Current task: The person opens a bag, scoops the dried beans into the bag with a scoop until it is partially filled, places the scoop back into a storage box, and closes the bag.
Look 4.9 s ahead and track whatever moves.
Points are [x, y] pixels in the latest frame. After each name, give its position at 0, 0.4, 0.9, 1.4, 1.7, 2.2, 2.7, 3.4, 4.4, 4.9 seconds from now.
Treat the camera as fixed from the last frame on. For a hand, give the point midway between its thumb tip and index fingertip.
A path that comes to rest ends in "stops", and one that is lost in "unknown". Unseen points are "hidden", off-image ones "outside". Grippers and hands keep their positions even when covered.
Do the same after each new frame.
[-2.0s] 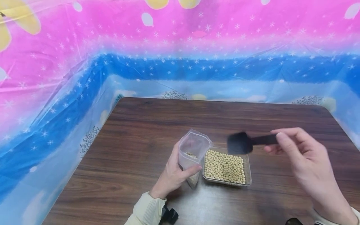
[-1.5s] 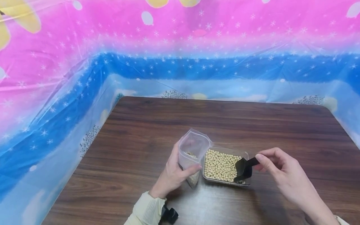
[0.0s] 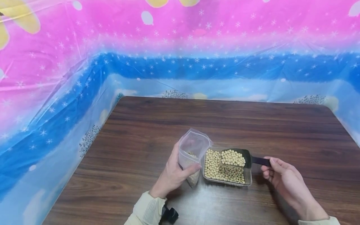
black plastic scoop: [246, 159] [252, 141] [237, 129] [234, 129] [233, 128] [232, 129] [232, 129] [232, 130] [247, 167] [239, 168]
right hand: [259, 157] [269, 143] [263, 131] [263, 130] [263, 130] [259, 128] [259, 128] [260, 127] [247, 155] [251, 160]

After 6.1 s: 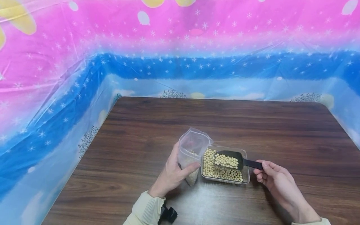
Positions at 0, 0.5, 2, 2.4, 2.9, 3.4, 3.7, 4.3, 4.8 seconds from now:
black plastic scoop: [239, 161] [253, 147] [238, 132] [237, 132] [235, 134] [230, 136] [234, 140] [241, 161] [242, 159]
right hand: [251, 160] [267, 150] [263, 136] [262, 136] [260, 137] [255, 143] [261, 143] [239, 154] [248, 147]

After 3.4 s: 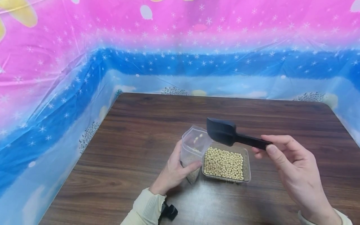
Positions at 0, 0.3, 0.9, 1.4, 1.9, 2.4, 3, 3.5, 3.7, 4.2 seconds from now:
black plastic scoop: [232, 134] [237, 139] [243, 160] [243, 158] [232, 161] [232, 162] [242, 157] [253, 139] [250, 136] [241, 131]
right hand: [258, 142] [264, 143] [241, 153] [249, 145] [244, 154] [244, 156] [253, 151] [268, 141] [270, 137] [266, 133]

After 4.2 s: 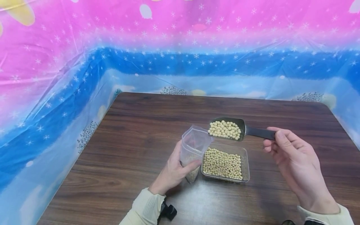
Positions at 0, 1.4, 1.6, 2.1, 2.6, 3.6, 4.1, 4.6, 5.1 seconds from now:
black plastic scoop: [240, 130] [238, 132] [237, 132] [228, 139] [249, 138] [243, 164] [233, 164] [228, 164] [238, 157]
right hand: [265, 132] [265, 133] [264, 133] [259, 139] [274, 133] [244, 151] [242, 154] [241, 157] [249, 155]

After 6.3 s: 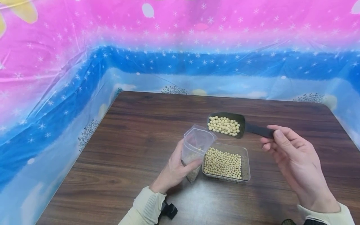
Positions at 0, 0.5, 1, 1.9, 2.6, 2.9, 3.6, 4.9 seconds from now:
black plastic scoop: [240, 126] [241, 125] [242, 125] [236, 132] [243, 157] [243, 156] [227, 158] [248, 143]
right hand: [264, 131] [266, 130] [270, 129] [267, 136] [245, 148] [249, 145] [239, 155] [259, 144]

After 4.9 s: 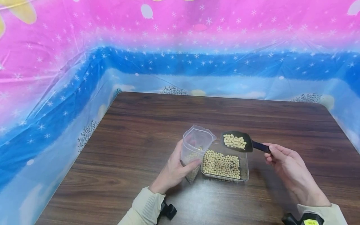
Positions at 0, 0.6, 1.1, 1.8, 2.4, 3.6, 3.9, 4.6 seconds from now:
black plastic scoop: [247, 143] [240, 130] [238, 129] [240, 126] [239, 125] [243, 162] [242, 162] [230, 163]
right hand: [258, 144] [262, 135] [266, 131] [272, 127] [273, 130] [243, 147] [244, 147] [242, 155]

